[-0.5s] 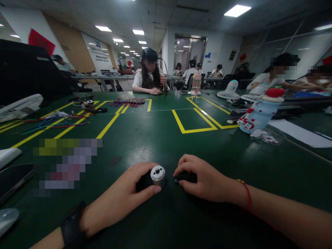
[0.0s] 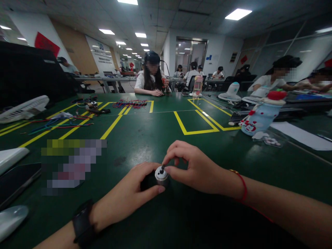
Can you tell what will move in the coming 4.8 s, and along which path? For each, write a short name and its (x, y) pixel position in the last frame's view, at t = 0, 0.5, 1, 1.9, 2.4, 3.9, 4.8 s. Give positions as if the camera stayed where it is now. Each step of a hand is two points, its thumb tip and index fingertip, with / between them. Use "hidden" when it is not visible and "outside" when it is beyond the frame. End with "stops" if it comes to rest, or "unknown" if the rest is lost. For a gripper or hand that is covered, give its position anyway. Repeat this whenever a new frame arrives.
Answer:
small metal pinion gear: (163, 167) (162, 170) (162, 171) (163, 165) (178, 181) (162, 169) (162, 170)
right hand: (169, 169)/(165, 167) (169, 174)/(162, 171) (182, 167)/(177, 165) (168, 167)/(164, 165) (182, 184)/(180, 183) (166, 172)/(161, 170) (169, 172)/(160, 170)

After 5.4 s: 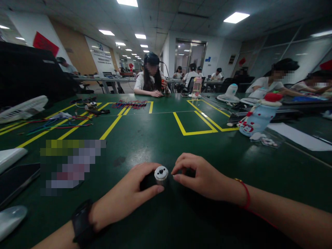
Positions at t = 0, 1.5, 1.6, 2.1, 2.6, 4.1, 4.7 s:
small metal pinion gear: (172, 174) (161, 169) (160, 170) (162, 170) (164, 161) (177, 182) (161, 169)
right hand: (177, 178)/(174, 176) (164, 171)/(159, 169) (164, 173)/(159, 171) (172, 168)/(164, 168) (167, 164)/(166, 162) (183, 186)/(177, 178) (166, 173)/(161, 170)

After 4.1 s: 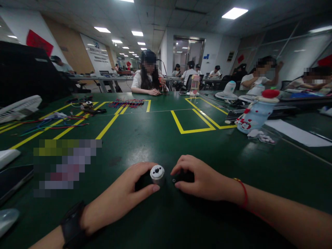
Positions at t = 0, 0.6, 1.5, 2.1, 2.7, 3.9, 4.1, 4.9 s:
small metal pinion gear: (174, 181) (157, 169) (158, 170) (164, 161) (172, 179) (159, 168) stops
right hand: (179, 185)/(173, 177) (162, 172)/(157, 169) (172, 168)/(168, 168) (168, 165)/(165, 163) (175, 181)/(171, 177) (163, 170)/(157, 166) (162, 169)/(157, 166) (186, 140)/(171, 149)

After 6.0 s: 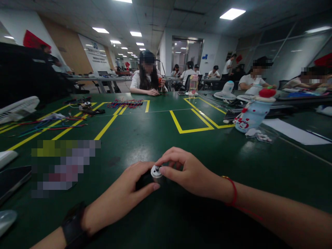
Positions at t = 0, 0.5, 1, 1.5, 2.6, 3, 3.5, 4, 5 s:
small metal pinion gear: (157, 168) (169, 169) (171, 178) (173, 179) (161, 162) (157, 167) stops
right hand: (162, 170)/(155, 167) (172, 170)/(169, 169) (173, 180)/(171, 180) (180, 157)/(177, 156) (165, 164)/(162, 161) (162, 169)/(157, 167) (172, 153)/(163, 158) (188, 143)/(187, 153) (163, 165)/(154, 171)

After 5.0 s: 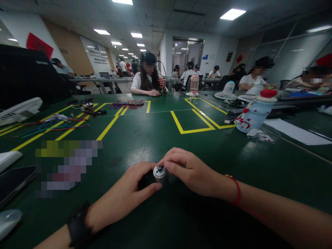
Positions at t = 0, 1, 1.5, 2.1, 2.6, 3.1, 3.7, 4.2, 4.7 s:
small metal pinion gear: (160, 168) (174, 179) (176, 180) (176, 180) (159, 167) (159, 169) (159, 169) (159, 169) (163, 163)
right hand: (165, 165)/(156, 171) (178, 182)/(174, 181) (189, 142)/(186, 144) (180, 174)/(176, 167) (164, 168)/(159, 166) (170, 155)/(163, 162) (185, 148)/(185, 156) (177, 164)/(176, 167) (166, 166)/(163, 164)

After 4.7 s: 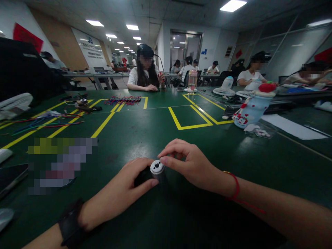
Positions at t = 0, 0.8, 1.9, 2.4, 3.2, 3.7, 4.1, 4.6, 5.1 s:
small metal pinion gear: (160, 158) (174, 174) (174, 175) (156, 165) (155, 166) (155, 166) (155, 166) (158, 158) (173, 174)
right hand: (162, 162)/(160, 160) (177, 177)/(170, 173) (178, 181)/(174, 174) (160, 168)/(154, 165) (186, 138)/(188, 144) (182, 144)/(183, 150) (177, 147)/(179, 152) (162, 160)/(160, 157) (175, 177)/(172, 174)

